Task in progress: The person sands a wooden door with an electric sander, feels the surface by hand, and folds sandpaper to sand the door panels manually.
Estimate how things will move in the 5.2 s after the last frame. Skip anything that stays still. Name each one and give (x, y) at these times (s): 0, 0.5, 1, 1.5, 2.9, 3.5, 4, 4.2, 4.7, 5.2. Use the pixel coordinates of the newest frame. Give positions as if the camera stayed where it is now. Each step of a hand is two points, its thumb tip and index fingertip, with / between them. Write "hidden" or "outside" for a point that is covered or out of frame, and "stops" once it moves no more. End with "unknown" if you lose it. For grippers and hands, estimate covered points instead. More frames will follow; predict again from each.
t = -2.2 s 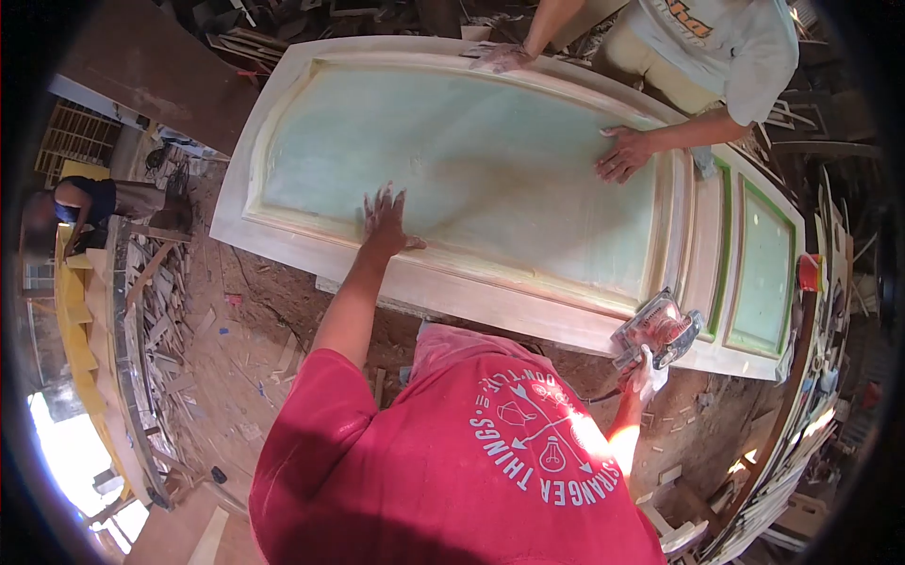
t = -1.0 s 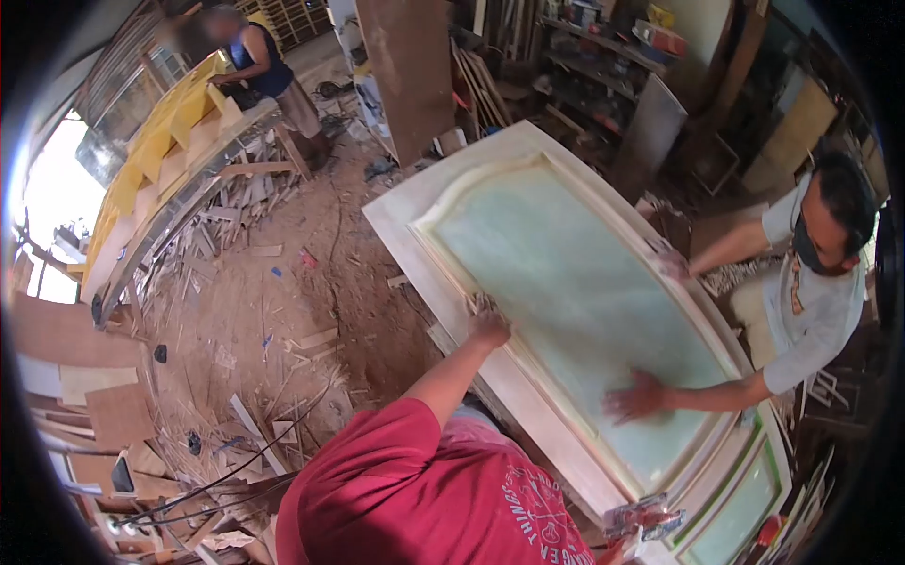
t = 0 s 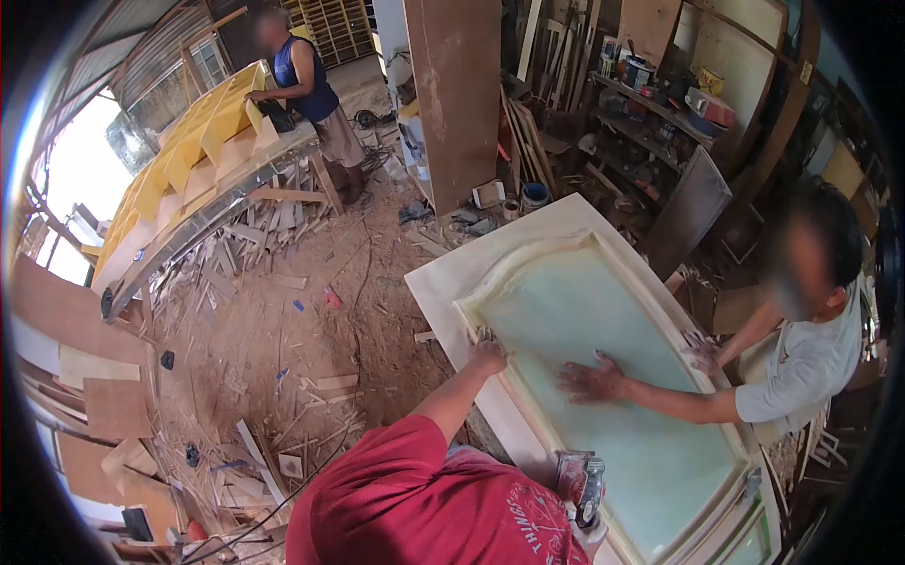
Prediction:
red electric sander: (580, 483) (576, 483) (576, 484) (576, 486) outside outside outside outside outside outside
left hand: (513, 354)/(493, 335) (510, 343)/(488, 324) (533, 384)/(512, 370) (536, 397)/(516, 370) (576, 525)/(593, 510) (574, 503)/(580, 496) (580, 509)/(586, 507) (592, 514)/(593, 505) (593, 519)/(597, 509) (613, 558)/(620, 542)
right hand: (572, 513)/(579, 510) (566, 498)/(573, 496) (563, 501)/(569, 499) (564, 512)/(570, 508) outside outside outside outside outside outside

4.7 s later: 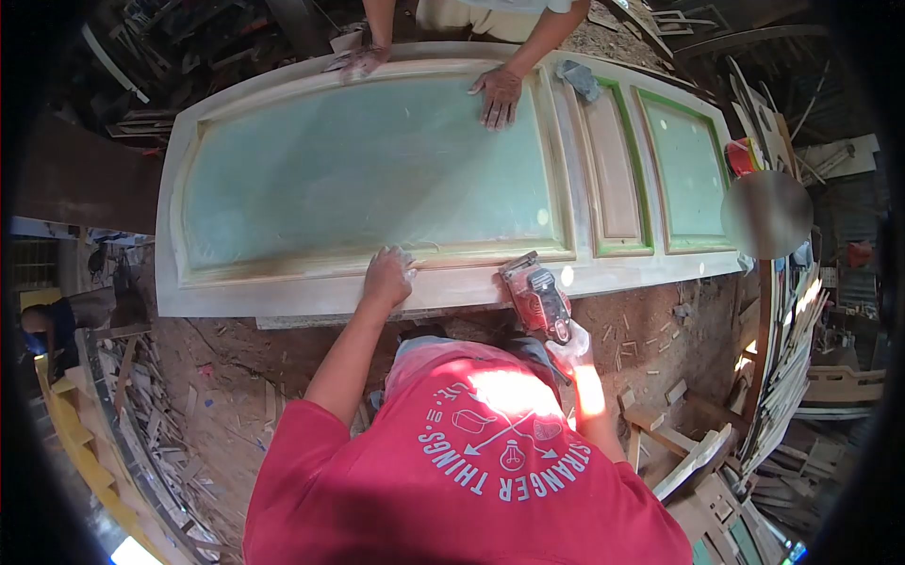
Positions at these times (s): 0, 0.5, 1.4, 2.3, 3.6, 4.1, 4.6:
red electric sander: (537, 297) (560, 305) (630, 267) (591, 257) (587, 266) stops
left hand: (415, 273)/(409, 262) (499, 274)/(485, 255) (525, 270)/(514, 255) (575, 251)/(567, 232) (570, 250)/(567, 237) stops
right hand: (547, 342)/(550, 324) (591, 343)/(587, 323) (643, 305)/(644, 295) (628, 289)/(607, 267) (635, 248)/(636, 231) (631, 237)/(629, 223) (628, 235)/(625, 221)

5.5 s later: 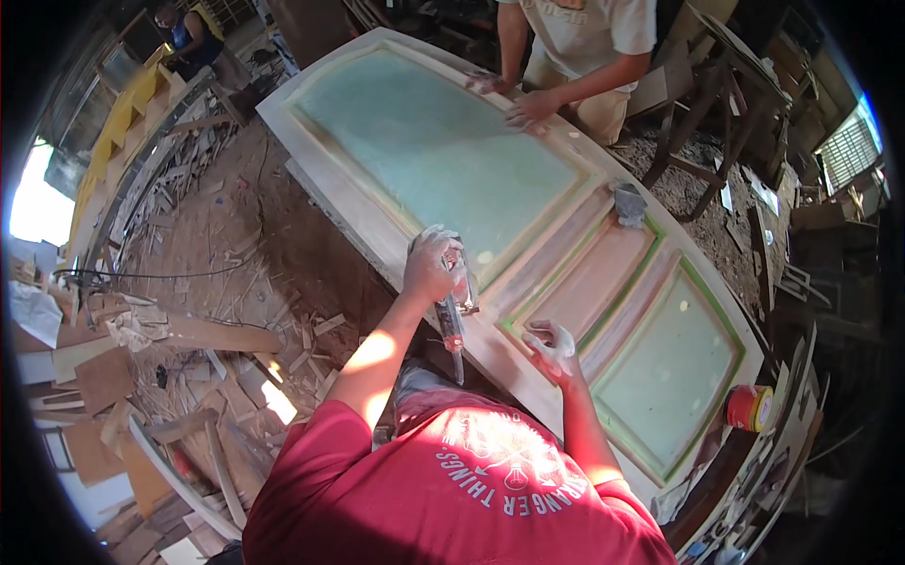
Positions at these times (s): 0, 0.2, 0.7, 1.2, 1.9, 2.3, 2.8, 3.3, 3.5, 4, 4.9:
red electric sander: (452, 294) (451, 291) (450, 281) (440, 275) (431, 276) (440, 287) (441, 287) (441, 286) (442, 287) (439, 284) (435, 279)
left hand: (459, 263)/(458, 248) (458, 260)/(456, 248) (446, 250)/(449, 241) (423, 256)/(433, 247) (430, 250)/(420, 247) (432, 244)/(424, 243) (425, 241)/(419, 230) (425, 240)/(423, 237) (425, 240)/(425, 240) (419, 237)/(420, 227) (525, 329)/(536, 315)
right hand: (524, 336)/(532, 326) (474, 335)/(490, 304) (426, 296)/(457, 257) (422, 298)/(457, 271) (407, 298)/(442, 271) (562, 402)/(590, 403) (556, 397)/(590, 395) (559, 390)/(592, 394) (560, 390)/(593, 392) (562, 390)/(597, 389) (547, 439)/(576, 437)

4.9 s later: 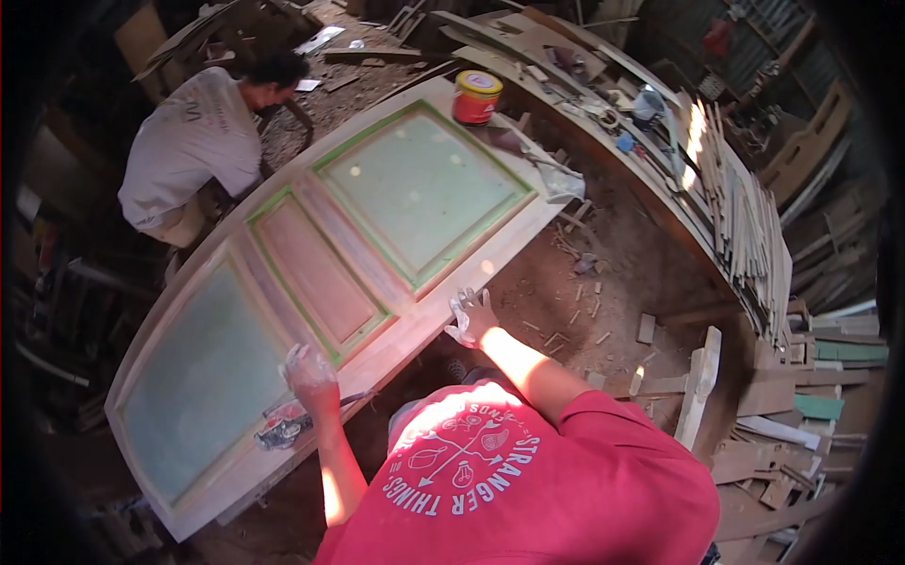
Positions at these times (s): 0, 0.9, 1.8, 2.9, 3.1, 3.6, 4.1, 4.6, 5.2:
long maroon sandpaper sheet: (566, 61) (566, 61) (566, 61) (624, 63) (631, 68) (598, 101) (592, 119) (584, 125) (571, 135)
left hand: (319, 359)/(306, 348) (506, 239)/(491, 232) (572, 132)/(565, 132) (606, 100)/(600, 97) (618, 73)/(613, 72) (621, 74)/(619, 74) (619, 73)/(608, 68) (609, 81)/(605, 79) (591, 87)/(592, 94)
right hand: (447, 328)/(453, 297) (605, 241)/(606, 235) (609, 118)/(608, 118) (651, 54)/(651, 51) (659, 55)/(658, 51) (641, 81)/(632, 65) (622, 84)/(618, 81) (616, 84)/(612, 86) (603, 88)/(602, 87)

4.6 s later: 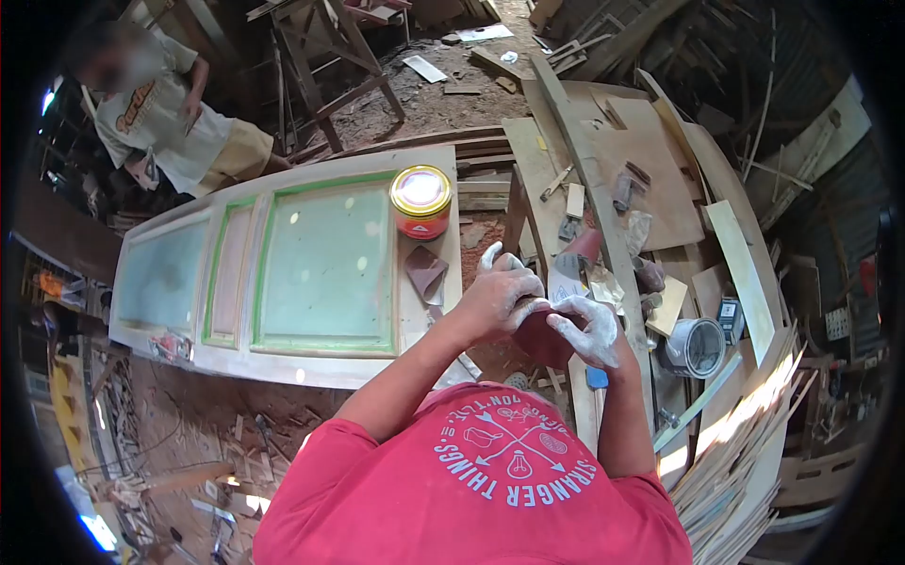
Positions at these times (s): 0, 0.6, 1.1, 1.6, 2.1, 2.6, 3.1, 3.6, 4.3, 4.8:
long maroon sandpaper sheet: (552, 318) (537, 316) (561, 275) (698, 255) (635, 216) stops
small maroon sandpaper piece: hidden hidden hidden (428, 313) (433, 359) (358, 345) (332, 345) (308, 349) (283, 339) (291, 346)
left hand: (541, 306)/(536, 299) (516, 293)/(512, 304) (508, 288)/(505, 308) (404, 289)/(408, 298) (410, 351)/(414, 355) (294, 359)/(295, 357) (249, 346)/(239, 348) stops
right hand: (552, 319)/(553, 314) (518, 312)/(520, 308) (520, 333)/(511, 323) (805, 208)/(799, 216) (519, 280)/(522, 254) (363, 353)/(360, 348) (333, 355)/(332, 339) (317, 358)/(300, 344) (283, 344)/(280, 335) (291, 351)/(288, 335)

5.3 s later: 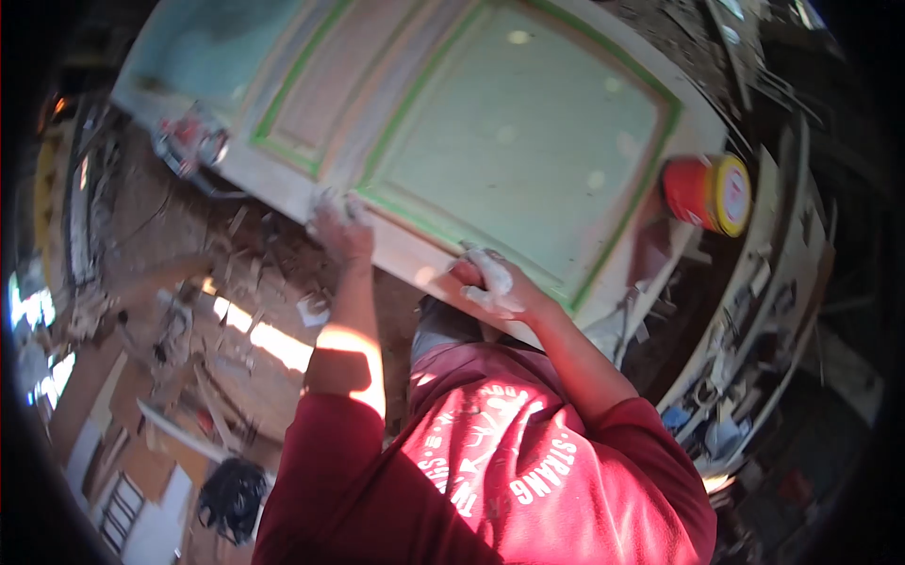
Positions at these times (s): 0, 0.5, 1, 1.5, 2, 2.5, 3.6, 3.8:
small maroon sandpaper piece: (468, 271) (533, 306) (540, 313) (538, 313) (541, 307) (542, 298) (450, 269) (457, 271)
right hand: (468, 291)/(464, 252) (529, 326)/(533, 286) (540, 329)/(545, 305) (538, 332)/(547, 298) (538, 328)/(548, 303) (537, 319)/(548, 300) (475, 277)/(458, 251) (470, 282)/(454, 254)

